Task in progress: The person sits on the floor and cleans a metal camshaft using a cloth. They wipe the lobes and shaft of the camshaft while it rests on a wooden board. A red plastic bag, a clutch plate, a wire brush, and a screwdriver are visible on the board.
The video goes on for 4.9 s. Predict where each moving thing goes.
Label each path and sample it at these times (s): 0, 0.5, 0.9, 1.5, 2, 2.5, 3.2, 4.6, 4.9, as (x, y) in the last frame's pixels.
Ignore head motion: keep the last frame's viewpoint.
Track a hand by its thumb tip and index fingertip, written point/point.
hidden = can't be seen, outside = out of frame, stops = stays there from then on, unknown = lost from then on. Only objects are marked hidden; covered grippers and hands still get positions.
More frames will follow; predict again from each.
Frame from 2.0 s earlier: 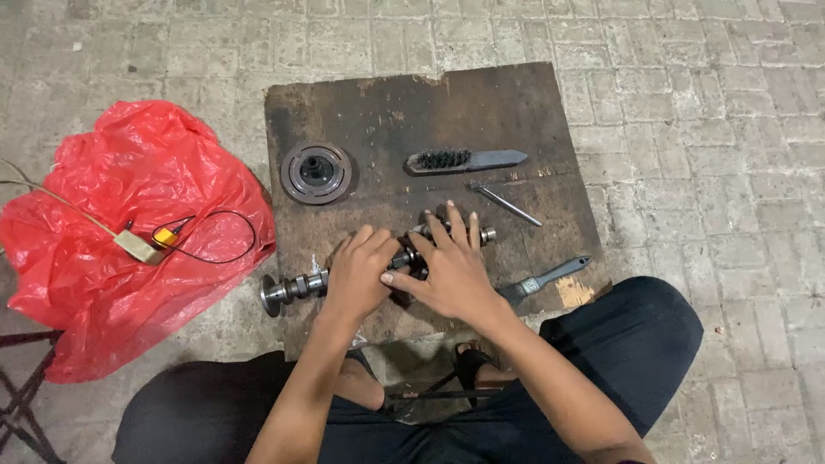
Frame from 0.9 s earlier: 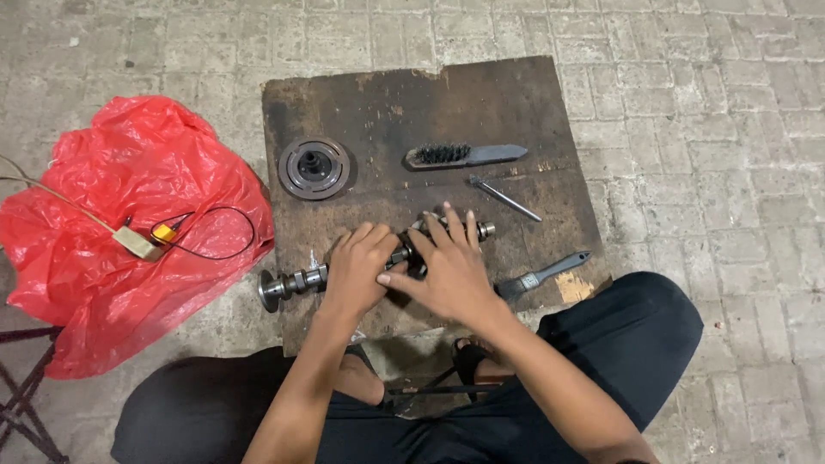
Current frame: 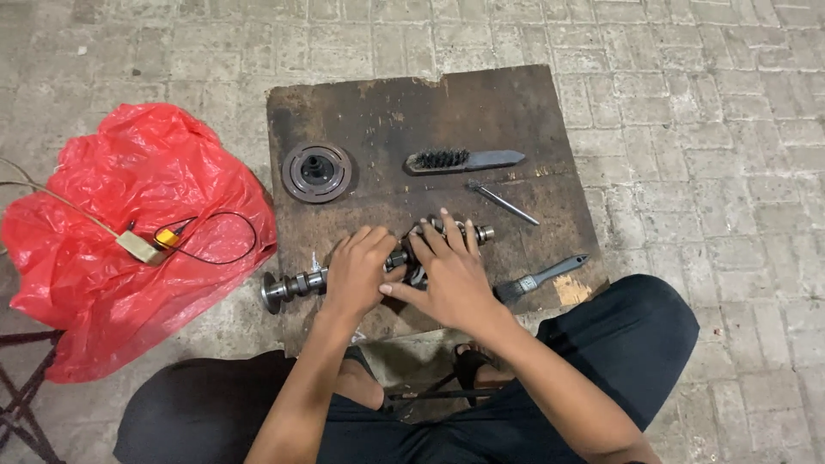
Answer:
dark brown sandpaper piece: (418, 256) (447, 275) (466, 259) (466, 267) (443, 266) (433, 255) (433, 251) (441, 251) (418, 230)
left hand: (407, 270)/(388, 255) (405, 270)/(392, 253) (411, 266)/(392, 252) (408, 275)/(394, 266) stops
right hand: (383, 289)/(416, 239) (439, 284)/(427, 273) (463, 248)/(445, 252) (451, 267)/(453, 242) (427, 269)/(427, 264) (420, 254)/(420, 245) (420, 249)/(420, 244) (423, 251)/(435, 241) (426, 239)/(432, 233)

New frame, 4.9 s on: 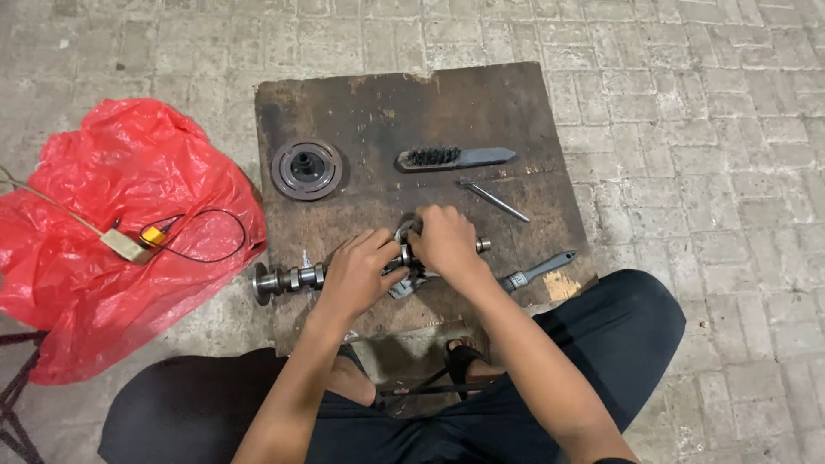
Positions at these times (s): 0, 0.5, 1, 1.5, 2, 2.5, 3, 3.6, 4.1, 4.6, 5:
dark brown sandpaper piece: (411, 227) (438, 258) (465, 237) (424, 245) (454, 236) (439, 252) (438, 249) (441, 240) stops
right hand: (419, 235)/(425, 230) (420, 259)/(440, 252) (446, 229)/(463, 225) (413, 244)/(415, 232) (432, 242)/(436, 234) (423, 266)/(419, 248) (421, 258)/(420, 250) (424, 252)/(416, 217) (424, 253)/(414, 223) (425, 249)/(417, 230) (446, 227)/(440, 222)

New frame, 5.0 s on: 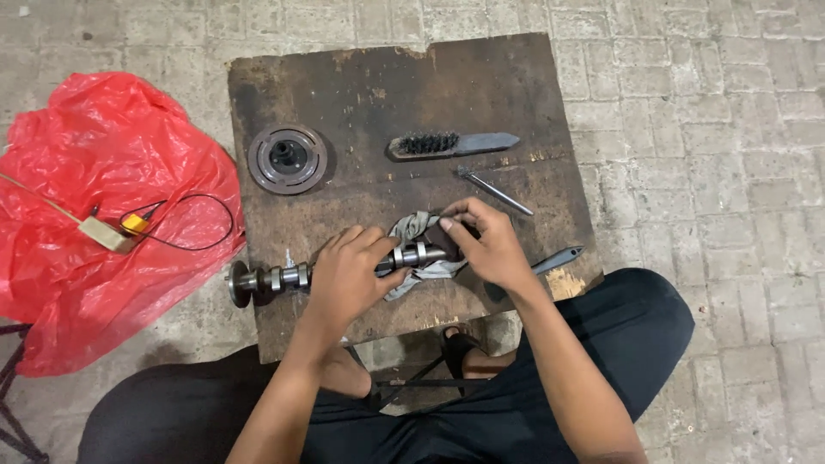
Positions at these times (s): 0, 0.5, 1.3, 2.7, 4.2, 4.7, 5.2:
right hand: (446, 223)/(440, 216) (434, 266)/(435, 250) (431, 259)/(433, 248) (426, 263)/(434, 255) (428, 251)/(437, 242) (423, 272)/(433, 261) (422, 268)/(436, 261)

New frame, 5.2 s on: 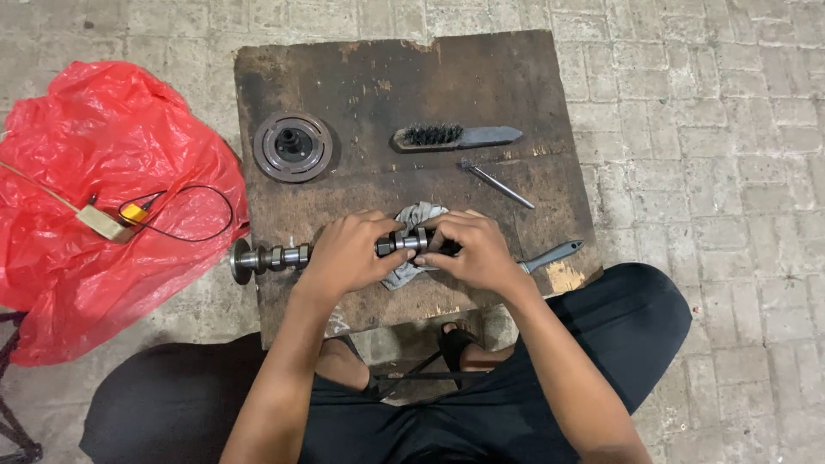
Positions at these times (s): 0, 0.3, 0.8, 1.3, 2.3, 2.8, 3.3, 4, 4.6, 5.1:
right hand: (423, 257)/(437, 250) (422, 263)/(437, 253) (422, 254)/(439, 249) (421, 255)/(437, 248) (424, 246)/(441, 247) (423, 259)/(438, 251) (424, 236)/(442, 239) (424, 246)/(439, 243) (425, 242)/(441, 241) (423, 235)/(441, 235)

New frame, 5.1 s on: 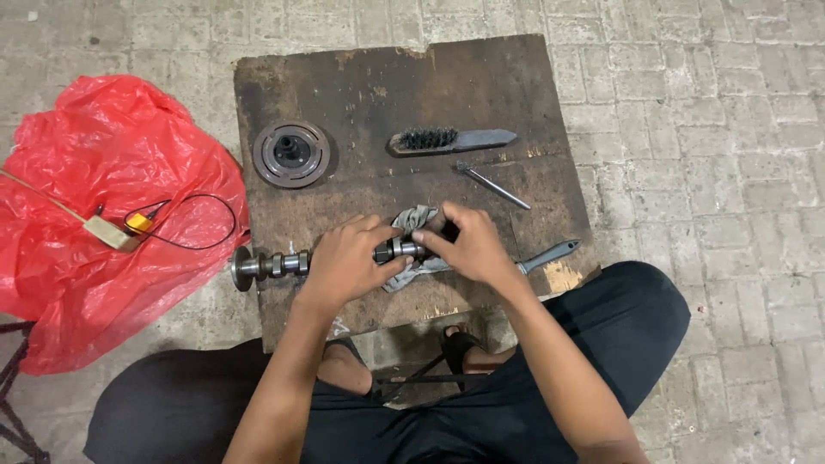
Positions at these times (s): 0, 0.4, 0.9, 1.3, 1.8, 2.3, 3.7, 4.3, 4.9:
dark brown sandpaper piece: (441, 229) (441, 234) (438, 225) (462, 222) (448, 238) (439, 238) (433, 250) stops
right hand: (419, 239)/(436, 237) (418, 251)/(437, 244) (421, 219)/(445, 229) (442, 211)/(452, 207) (429, 244)/(432, 238) (424, 247)/(429, 240) (417, 244)/(430, 254) (422, 240)/(432, 256) (420, 247)/(432, 258)

